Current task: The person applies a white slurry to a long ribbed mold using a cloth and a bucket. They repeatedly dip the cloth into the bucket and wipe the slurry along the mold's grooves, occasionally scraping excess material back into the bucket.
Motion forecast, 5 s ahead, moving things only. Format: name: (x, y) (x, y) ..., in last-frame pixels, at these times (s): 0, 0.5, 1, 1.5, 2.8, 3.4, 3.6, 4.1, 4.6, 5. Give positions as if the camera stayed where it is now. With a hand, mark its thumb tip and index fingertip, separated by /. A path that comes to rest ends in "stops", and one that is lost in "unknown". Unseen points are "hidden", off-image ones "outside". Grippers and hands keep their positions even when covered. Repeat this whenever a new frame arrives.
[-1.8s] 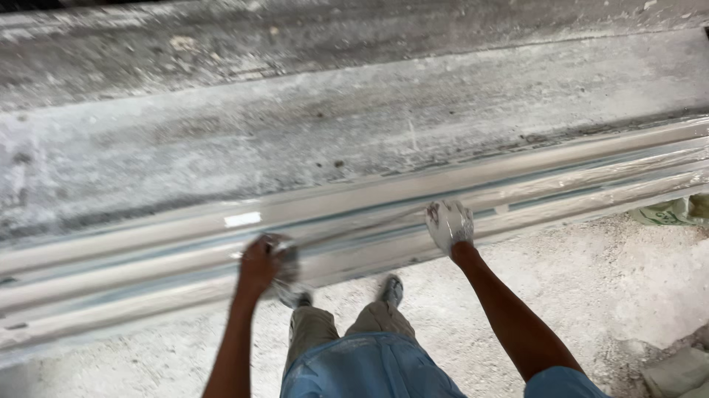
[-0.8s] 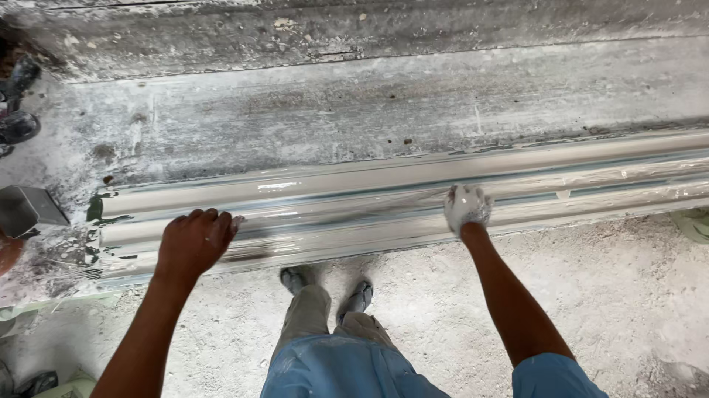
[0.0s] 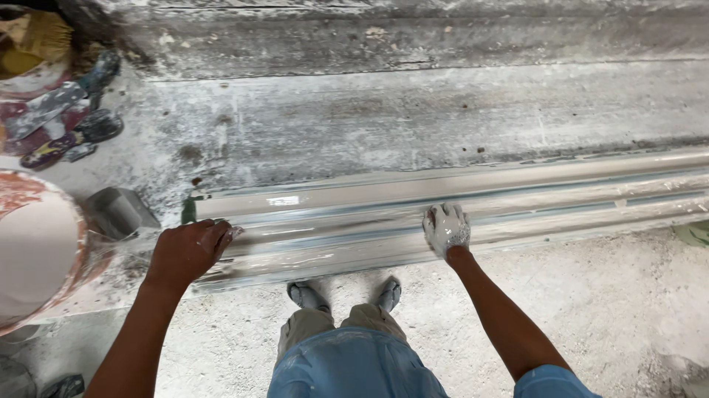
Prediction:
bundle of white fiber strands: (330, 230) (294, 239) (277, 245) (277, 253) hidden hidden hidden hidden hidden hidden
left hand: (231, 233)/(226, 227) (204, 248)/(202, 235) (208, 249)/(206, 231) (247, 261)/(249, 242) outside outside outside outside unknown
right hand: (426, 220)/(434, 212) (379, 231)/(384, 226) (341, 244)/(338, 238) (305, 250)/(299, 241) outside outside outside outside outside outside

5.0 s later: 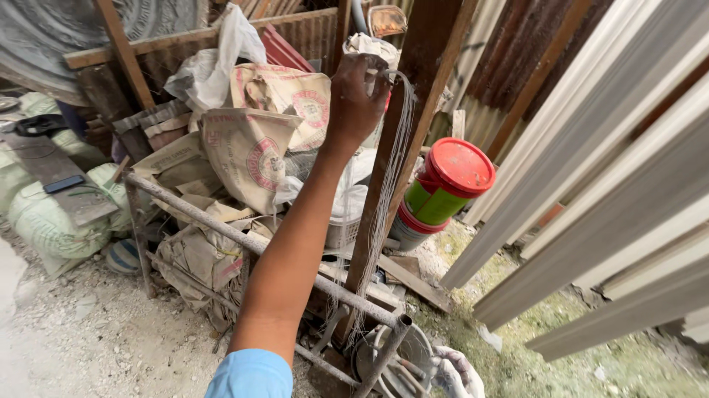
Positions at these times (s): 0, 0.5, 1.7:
bundle of white fiber strands: (397, 138) (324, 215) outside
left hand: (385, 80)/(381, 70) (302, 183)/(301, 168) outside
right hand: (447, 368)/(440, 352) (404, 342)/(400, 332) (85, 278)/(91, 282)

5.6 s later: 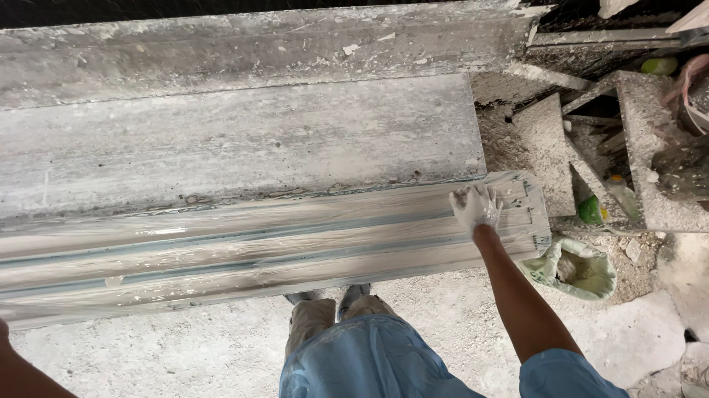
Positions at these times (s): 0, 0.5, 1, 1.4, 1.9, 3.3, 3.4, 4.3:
bundle of white fiber strands: (244, 249) (216, 250) (143, 236) (114, 234) (137, 230) (78, 255) (69, 257) outside
right hand: (450, 196)/(462, 195) (425, 204)/(443, 194) (339, 216)/(349, 211) (271, 219)/(279, 220) (237, 224)/(250, 221) (182, 249)/(193, 244) (180, 248)/(190, 245) (99, 266)/(120, 260)

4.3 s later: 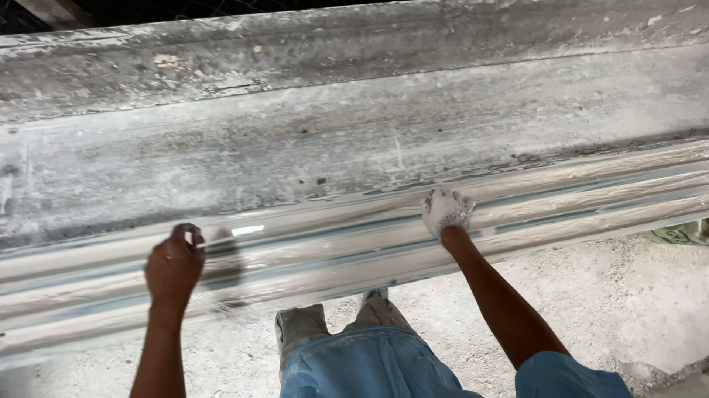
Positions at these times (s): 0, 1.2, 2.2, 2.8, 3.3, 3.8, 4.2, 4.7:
bundle of white fiber strands: (310, 224) (201, 269) (92, 304) (111, 307) (96, 311) (64, 316) (49, 321) (29, 324)
left hand: (198, 239)/(193, 231) (55, 303)/(54, 284) outside outside outside outside outside outside
right hand: (427, 203)/(436, 198) (354, 231)/(363, 227) (268, 269)/(279, 264) (321, 264)/(329, 260) (294, 267)/(304, 264) (235, 278)/(250, 273) (200, 285)/(216, 281) (149, 296)/(162, 290)

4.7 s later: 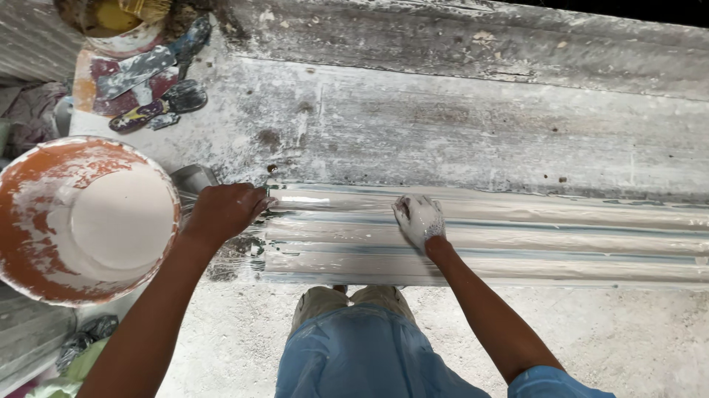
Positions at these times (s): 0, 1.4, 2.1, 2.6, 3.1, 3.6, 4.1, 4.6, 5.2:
metal scoop: (193, 182) (193, 182) (161, 161) (96, 212) (49, 248) (52, 257) (81, 241) (148, 214) (242, 198)
bundle of white fiber strands: (330, 203) (247, 232) (252, 243) hidden hidden hidden hidden hidden hidden
left hand: (263, 202)/(258, 195) (245, 290)/(231, 268) (234, 316)/(212, 298) (117, 240)/(63, 224) (42, 250)/outside (85, 258)/(43, 249) (50, 263)/(44, 251) (114, 245)/(132, 231) (219, 211)/(216, 202)
right hand: (395, 208)/(402, 206) (278, 225)/(276, 222) (159, 146)/(164, 145) (177, 169)/(180, 171) (253, 217)/(256, 220) (335, 216)/(330, 219) (375, 223)/(367, 225) (432, 234)/(424, 236) (468, 278)/(460, 274)

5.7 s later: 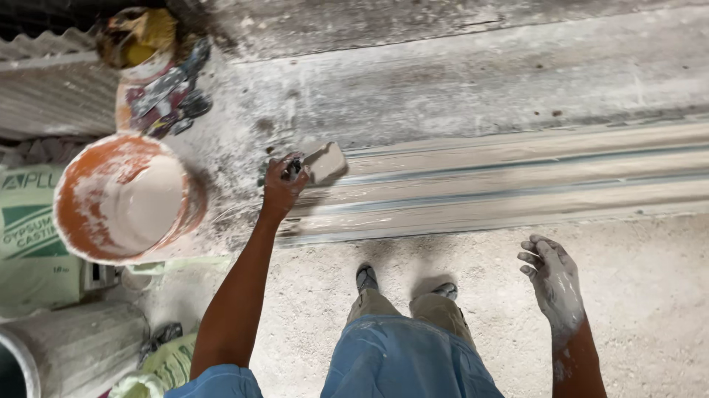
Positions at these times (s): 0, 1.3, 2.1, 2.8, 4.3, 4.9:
metal scoop: (321, 165) outside outside outside (329, 171) (230, 172)
left hand: (306, 171)/(300, 155) outside outside outside (364, 186)/(341, 171) (241, 174)/(215, 164)
right hand: (544, 245)/(535, 239) outside outside outside (516, 149)/(508, 151) (475, 175)/(468, 176)

